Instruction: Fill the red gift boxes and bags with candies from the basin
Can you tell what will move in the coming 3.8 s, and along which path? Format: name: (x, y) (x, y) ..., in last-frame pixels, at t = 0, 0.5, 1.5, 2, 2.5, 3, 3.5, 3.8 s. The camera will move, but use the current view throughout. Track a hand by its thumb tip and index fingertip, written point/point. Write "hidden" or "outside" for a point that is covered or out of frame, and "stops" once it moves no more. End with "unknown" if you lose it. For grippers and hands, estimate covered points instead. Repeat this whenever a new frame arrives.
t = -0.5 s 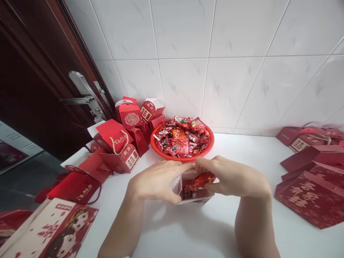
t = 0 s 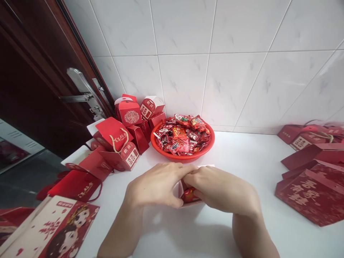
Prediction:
gift box with bride in white and groom: (191, 193) (193, 190) hidden hidden hidden hidden (217, 176) (256, 163)
handful of red-wrapped candies: (189, 194) (191, 187) hidden hidden hidden hidden hidden hidden
left hand: (184, 201)/(201, 172) (182, 190)/(194, 170) (183, 143)/(185, 132) (181, 134)/(179, 134) (185, 137)/(184, 137) (193, 149)/(193, 142) (206, 151)/(208, 155) (238, 149)/(239, 152)
right hand: (196, 191)/(196, 200) (199, 180)/(195, 194) (202, 149)/(199, 128) (203, 140)/(196, 135) (205, 139)/(201, 137) (208, 138)/(205, 135) (202, 145)/(195, 144) (185, 179)/(179, 173)

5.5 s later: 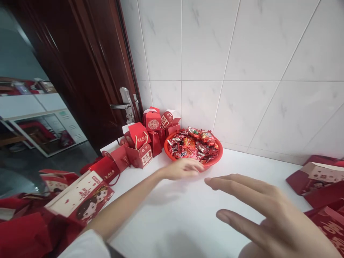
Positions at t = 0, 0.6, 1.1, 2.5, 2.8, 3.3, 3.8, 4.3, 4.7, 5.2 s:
gift box with cartoon couple in red: (83, 199) (82, 200) (128, 195) (192, 189) (193, 190) (189, 192) stops
right hand: (218, 213)/(202, 182) (217, 195)/(206, 178) (208, 187)/(199, 173) (203, 173)/(202, 174) (205, 176)/(201, 174) (214, 177)/(212, 187) (208, 181)/(209, 191) (207, 180)/(209, 191) (204, 180)/(205, 189) (206, 180)/(205, 189)

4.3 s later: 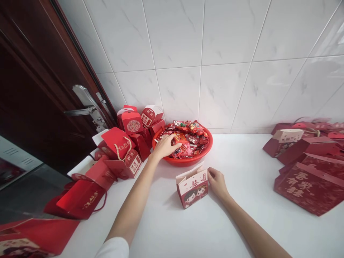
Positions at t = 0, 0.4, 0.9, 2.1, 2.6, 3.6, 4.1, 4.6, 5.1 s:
orange snack packet bunched with small candies: (180, 138) (178, 137) (181, 133) (182, 138) (184, 140) (184, 136) (190, 133) (193, 131) (194, 130)
left hand: (181, 143)/(178, 138) (179, 142)/(179, 135) (176, 141)/(179, 133) (180, 143)/(179, 132) (180, 141)/(179, 137) (179, 137)/(178, 137) (178, 142)/(180, 141) (181, 154)/(187, 151) (172, 142)/(175, 138)
right hand: (205, 169)/(209, 178) (202, 169)/(204, 178) (204, 169)/(204, 177) (204, 170)/(204, 178) (206, 167)/(206, 175) (187, 138)/(190, 136) (195, 132)/(197, 133) (196, 127)/(198, 131) (197, 127)/(196, 128)

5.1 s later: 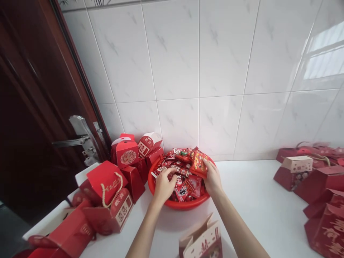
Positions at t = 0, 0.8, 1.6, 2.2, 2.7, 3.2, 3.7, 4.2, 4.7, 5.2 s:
pink candy packet: (194, 186) (194, 186) (194, 186) (194, 186) (194, 186) (184, 171) (183, 166) (188, 180) (188, 180) hidden
left hand: (174, 175)/(177, 170) (173, 172)/(176, 166) (180, 180)/(186, 170) (186, 191)/(192, 180) (187, 189)/(192, 178) (181, 171)/(187, 172) (174, 166)/(176, 166) (172, 165)/(172, 161) (182, 164)/(181, 163) (187, 168)/(183, 162)
right hand: (202, 158)/(201, 159) (200, 166)/(201, 163) (200, 163)/(202, 159) (202, 162)/(203, 159) (202, 163)/(204, 159) (203, 162)/(205, 159) (203, 162)/(204, 159) (201, 162)/(202, 158) (190, 169)/(193, 163) (192, 169)/(193, 161)

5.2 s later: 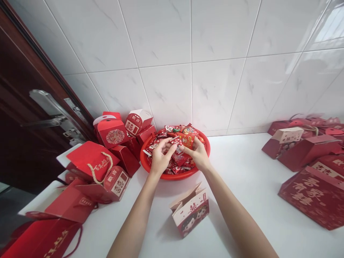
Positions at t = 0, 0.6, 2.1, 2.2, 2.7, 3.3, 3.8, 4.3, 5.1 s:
orange snack packet bunched with small candies: (188, 139) (188, 141) (194, 138) (194, 137) (196, 138) (186, 143) stops
left hand: (176, 145)/(173, 139) (178, 147)/(175, 140) (189, 168)/(195, 172) (190, 168)/(196, 171) (181, 149)/(182, 149) (178, 145)/(181, 142) (179, 146)/(184, 141) (180, 147)/(188, 140) (179, 145)/(179, 134)
right hand: (180, 145)/(182, 138) (178, 148)/(181, 140) (190, 139)/(195, 134) (189, 138)/(195, 135) (191, 137)/(196, 134) (178, 145)/(181, 139) (181, 142)/(183, 135) (184, 140)/(183, 137) (184, 142)/(185, 135)

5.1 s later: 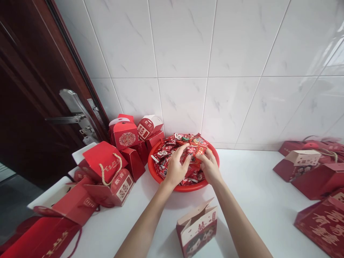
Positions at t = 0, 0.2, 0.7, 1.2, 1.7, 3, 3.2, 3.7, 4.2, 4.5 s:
orange snack packet bunched with small candies: (197, 151) (197, 151) (197, 151) (198, 151) (198, 150) (196, 151) (199, 149) (203, 147) stops
left hand: (189, 155)/(190, 144) (189, 155)/(190, 144) (189, 155)/(190, 144) (190, 157)/(191, 152) (189, 156)/(192, 150) (191, 157)/(194, 153) (192, 158)/(195, 148) (185, 165)/(192, 164) (168, 161)/(171, 156) (168, 167)/(171, 160)
right hand: (196, 153)/(196, 145) (195, 153)/(195, 146) (196, 152)/(197, 144) (197, 153)/(199, 144) (195, 153)/(197, 143) (193, 153)/(195, 146) (195, 152)/(198, 146) (201, 149)/(205, 144) stops

